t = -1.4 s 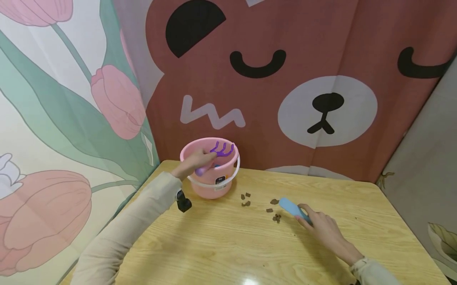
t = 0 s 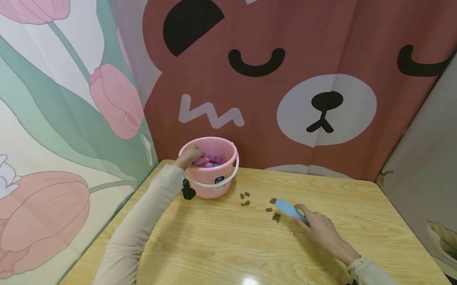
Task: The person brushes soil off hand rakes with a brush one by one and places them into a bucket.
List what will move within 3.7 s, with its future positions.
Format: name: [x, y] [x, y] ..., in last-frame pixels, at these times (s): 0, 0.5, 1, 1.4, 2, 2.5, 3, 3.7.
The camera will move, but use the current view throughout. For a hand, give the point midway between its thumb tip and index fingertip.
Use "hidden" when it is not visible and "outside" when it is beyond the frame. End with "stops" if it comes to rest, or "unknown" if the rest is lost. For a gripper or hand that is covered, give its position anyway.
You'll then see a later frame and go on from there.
light blue brush: [294, 213] [295, 213] [296, 215] [299, 214] [307, 213] [311, 217] [313, 218] [320, 230]
left hand: [204, 157] [203, 157] [203, 146] [203, 143] [203, 149] [205, 155] [208, 162] [219, 185]
right hand: [296, 213] [296, 214] [297, 216] [301, 215] [307, 217] [312, 217] [315, 218] [321, 223]

